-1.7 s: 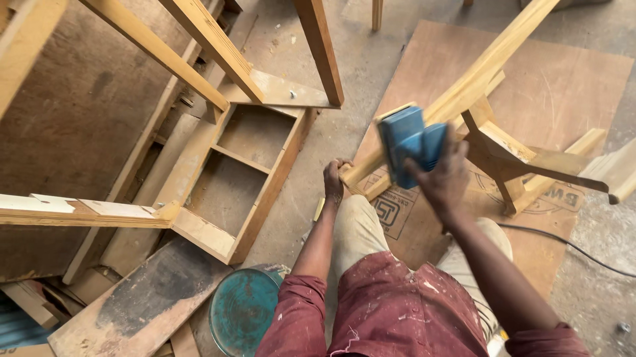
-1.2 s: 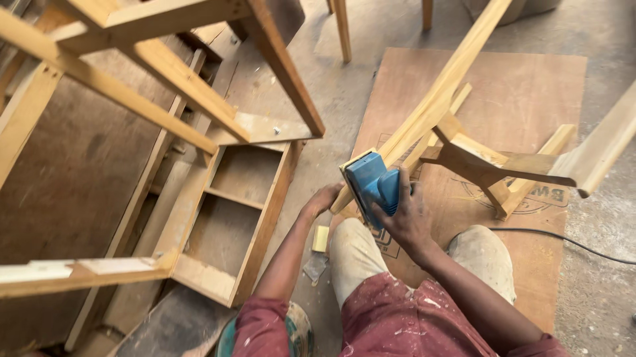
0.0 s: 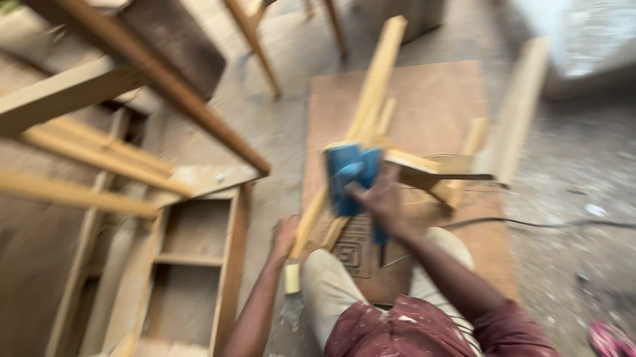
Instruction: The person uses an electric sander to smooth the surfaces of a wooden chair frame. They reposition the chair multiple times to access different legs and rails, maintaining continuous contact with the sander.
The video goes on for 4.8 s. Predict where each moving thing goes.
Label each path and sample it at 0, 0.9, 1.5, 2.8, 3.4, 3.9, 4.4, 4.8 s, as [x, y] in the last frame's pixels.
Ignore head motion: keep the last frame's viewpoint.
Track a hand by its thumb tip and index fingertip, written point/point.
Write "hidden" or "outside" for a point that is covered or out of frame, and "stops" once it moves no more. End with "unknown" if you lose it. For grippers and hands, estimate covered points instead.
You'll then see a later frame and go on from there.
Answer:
blue electric sander: [354, 178] [337, 209] [382, 137] [378, 139] [367, 159] [389, 136] [351, 166] [379, 124]
light wooden chair frame: [409, 167] [405, 168] [427, 163] [429, 162] [427, 171] [391, 172] [407, 164] [377, 170]
left hand: [300, 219]/[299, 222] [284, 208]/[290, 222] [297, 206]/[295, 230] [305, 206]/[302, 223] stops
right hand: [348, 187]/[382, 148] [335, 224]/[371, 176] [380, 138]/[421, 104] [374, 143]/[418, 104] [362, 168]/[405, 129] [386, 133]/[423, 99] [349, 176]/[386, 134] [378, 123]/[419, 86]

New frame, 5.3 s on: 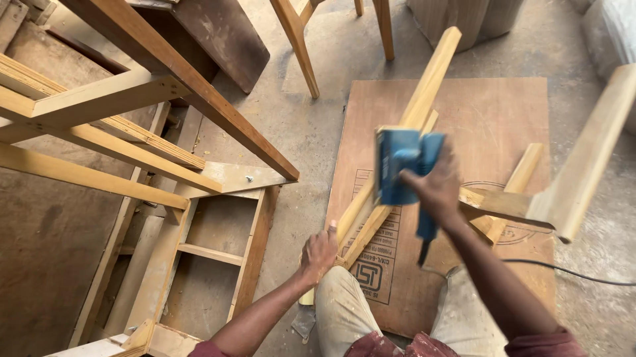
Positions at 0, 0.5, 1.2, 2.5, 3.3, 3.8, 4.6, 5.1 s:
blue electric sander: [405, 167] [442, 68] [420, 72] [296, 257] [303, 275] [363, 143] [437, 30] [376, 139]
light wooden chair frame: [467, 198] [424, 172] [421, 182] [437, 188] [449, 195] [422, 184] [407, 171] [436, 187]
left hand: [336, 233]/[332, 222] [353, 234]/[327, 238] [349, 229]/[328, 245] [297, 235]/[312, 230] [310, 237]/[311, 228] [321, 228]/[318, 238] [306, 230]/[309, 241] [306, 229]/[316, 234]
right hand: [402, 173]/[452, 130] [442, 66]/[479, 31] [412, 72]/[422, 9] [309, 271]/[275, 214] [310, 294]/[298, 244] [363, 156]/[362, 96] [434, 32]/outside [380, 154]/[360, 97]

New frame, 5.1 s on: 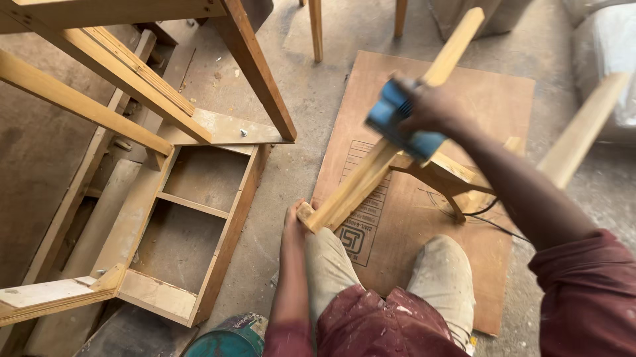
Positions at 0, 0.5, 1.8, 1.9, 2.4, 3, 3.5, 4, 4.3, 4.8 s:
blue electric sander: [401, 119] [456, 145] outside outside [607, 207] outside [621, 254] [617, 249] outside outside
light wooden chair frame: [435, 175] [428, 178] [470, 203] [472, 199] [511, 185] [498, 182] [500, 187] [506, 179] [509, 173] [499, 172]
left hand: [304, 198]/[312, 204] [311, 194]/[299, 199] [342, 193]/[341, 191] [345, 193]/[341, 189] [383, 198]/[375, 183] [372, 173]/[370, 176] [371, 173]/[368, 173] [377, 171]/[373, 171] [378, 168]/[374, 168] [376, 169]/[370, 166]
right hand: [402, 135]/[394, 73] [464, 142]/[506, 117] outside outside [588, 218]/outside outside [595, 270]/outside [589, 257]/outside outside outside

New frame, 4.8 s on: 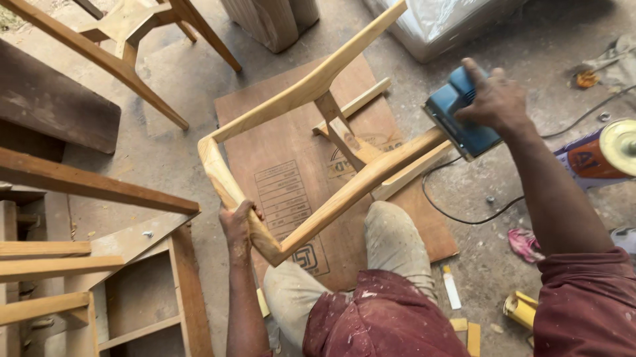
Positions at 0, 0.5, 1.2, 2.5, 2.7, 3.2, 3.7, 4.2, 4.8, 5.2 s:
blue electric sander: [461, 113] [389, 156] [496, 69] [503, 110] [518, 109] [439, 154] [396, 187] [458, 136] [391, 167] [362, 216]
light wooden chair frame: [344, 141] [348, 136] [340, 128] [352, 127] [349, 128] [352, 125] [351, 136] [352, 134] [346, 105] [351, 116]
left hand: [251, 197]/[247, 198] [251, 196]/[251, 198] [258, 192]/[261, 196] [248, 194]/[249, 196] [247, 194]/[248, 196] [255, 189]/[254, 191] [258, 194]/[257, 195] [266, 192]/[266, 193] [280, 171]/[270, 172] [280, 179]/[275, 180]
right hand: [456, 120]/[468, 58] [380, 161]/[386, 117] [498, 69]/[525, 7] [492, 121]/[558, 93] [509, 118]/[571, 96] [435, 174]/[470, 155] [392, 211]/[422, 191] [456, 156]/[493, 135] [395, 190]/[419, 162] [367, 237]/[387, 211]

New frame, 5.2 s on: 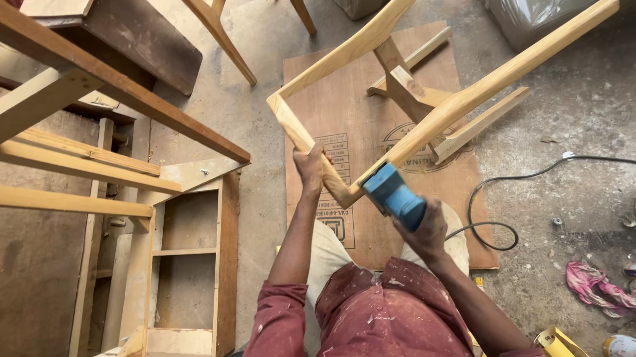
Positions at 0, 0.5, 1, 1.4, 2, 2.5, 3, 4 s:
blue electric sander: [394, 196] [473, 102] [432, 132] [411, 134] [434, 121] [456, 93] [419, 120] [385, 147]
light wooden chair frame: [405, 91] [409, 78] [397, 83] [400, 80] [393, 80] [396, 81] [392, 71] [393, 81]
left hand: [321, 144]/[316, 145] [327, 140]/[318, 139] [328, 132]/[318, 134] [321, 134]/[317, 133] [327, 132]/[324, 134] [331, 127]/[325, 128] [330, 119]/[325, 120] [333, 121]/[332, 125]
right hand: [395, 219]/[422, 196] [468, 115]/[523, 61] [427, 137]/[458, 75] [412, 143]/[434, 90] [431, 127]/[441, 71] [454, 103]/[472, 41] [418, 134]/[425, 69] [379, 154]/[388, 100]

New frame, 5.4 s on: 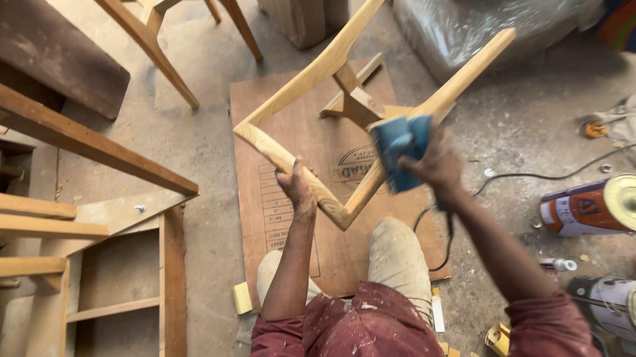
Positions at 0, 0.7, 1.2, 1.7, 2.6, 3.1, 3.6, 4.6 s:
blue electric sander: [403, 151] [399, 171] [397, 191] [381, 206] [381, 218] [441, 141] [407, 183] [437, 112]
light wooden chair frame: [362, 107] [363, 110] [370, 106] [368, 105] [375, 105] [377, 96] [370, 106] [363, 92]
left hand: [298, 158]/[292, 161] [299, 149]/[294, 152] [303, 147]/[298, 152] [303, 148]/[300, 152] [303, 147]/[299, 149] [307, 141]/[300, 146] [301, 148]/[294, 152] [334, 170]/[341, 169]
right hand: [401, 162]/[436, 111] [396, 189]/[436, 144] [391, 200]/[443, 170] [375, 221]/[427, 192] [376, 236]/[427, 205] [435, 147]/[487, 118] [400, 199]/[446, 157] [430, 124]/[477, 77]

